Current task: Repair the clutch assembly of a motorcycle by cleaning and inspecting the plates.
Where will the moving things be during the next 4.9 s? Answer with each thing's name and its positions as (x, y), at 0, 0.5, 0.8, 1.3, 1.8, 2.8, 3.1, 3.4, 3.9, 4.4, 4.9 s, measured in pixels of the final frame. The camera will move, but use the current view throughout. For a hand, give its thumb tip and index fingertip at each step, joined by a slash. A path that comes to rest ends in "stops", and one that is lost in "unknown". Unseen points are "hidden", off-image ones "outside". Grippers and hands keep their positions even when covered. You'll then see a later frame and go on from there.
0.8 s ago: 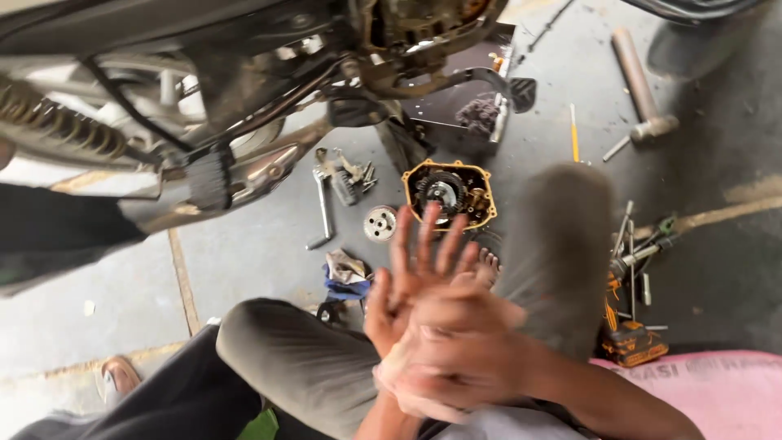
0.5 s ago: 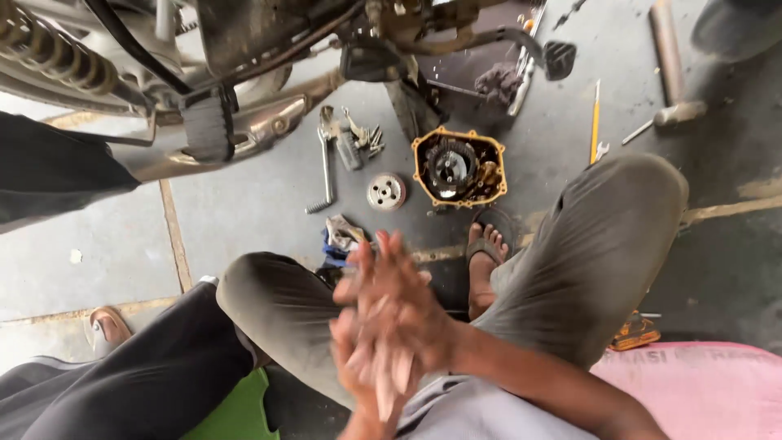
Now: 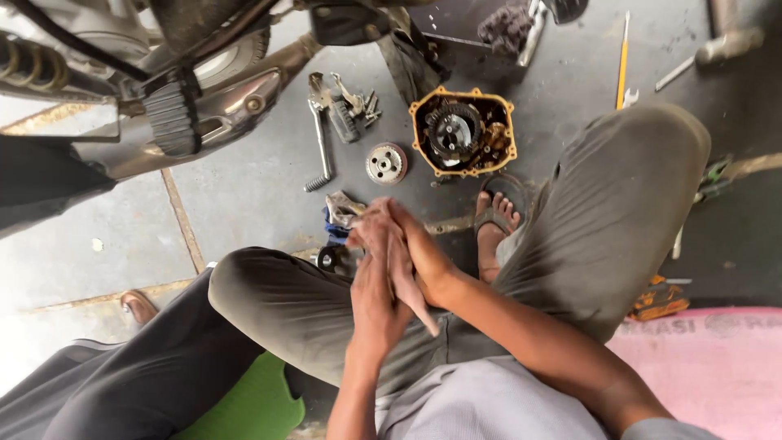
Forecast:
pink cloth rag: (393, 259) (392, 263) (404, 252) (446, 274) (501, 177) (478, 175) (476, 176) (475, 181) (488, 171) (472, 184) (516, 162)
stack of clutch plates: (453, 131) (453, 131) (447, 126) (431, 132) (424, 153) (414, 161) (415, 163) (418, 164) (415, 167) (419, 168) (393, 159)
left hand: (400, 287)/(391, 236) (462, 161)/(452, 140) (457, 151)/(454, 135) (420, 141)/(419, 132) (432, 195)/(429, 166) (432, 203)/(428, 168) (433, 203)/(430, 169) (434, 205)/(432, 169) (416, 216)/(425, 163) (414, 218)/(426, 163) (398, 194)/(400, 157)
right hand: (402, 200)/(375, 205) (398, 249)/(385, 244) (408, 235)/(396, 230) (404, 270)/(416, 270) (470, 170)/(458, 140) (449, 176)/(439, 136) (448, 176)/(438, 135) (453, 185)/(437, 138) (456, 175)/(455, 154) (434, 204)/(431, 161) (499, 124)/(500, 104)

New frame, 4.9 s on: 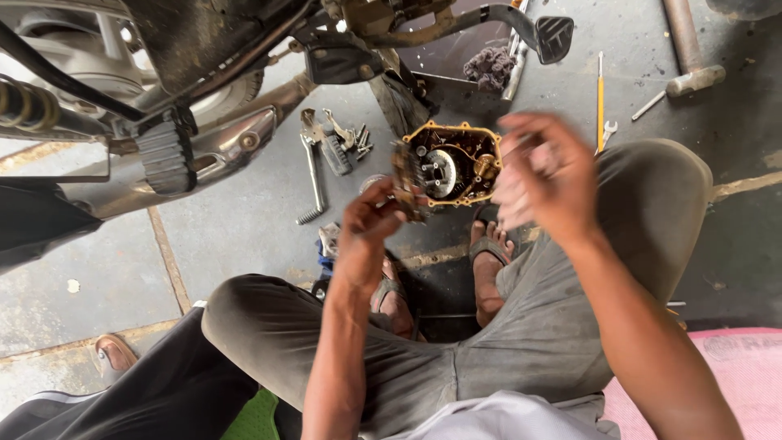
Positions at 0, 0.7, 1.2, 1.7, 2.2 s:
pink cloth rag: (520, 186) (535, 197) (496, 201) (475, 208) (474, 205)
stack of clutch plates: (407, 182) (371, 175) (402, 184) (434, 190) (434, 190)
left hand: (406, 217)/(407, 182) (373, 207)/(366, 177) (411, 217)/(404, 180) (429, 237)/(432, 191) (431, 234)/(436, 190)
right hand: (503, 152)/(504, 133) (524, 147)/(532, 137) (457, 205)/(457, 186) (440, 220)/(434, 191) (440, 216)/(442, 184)

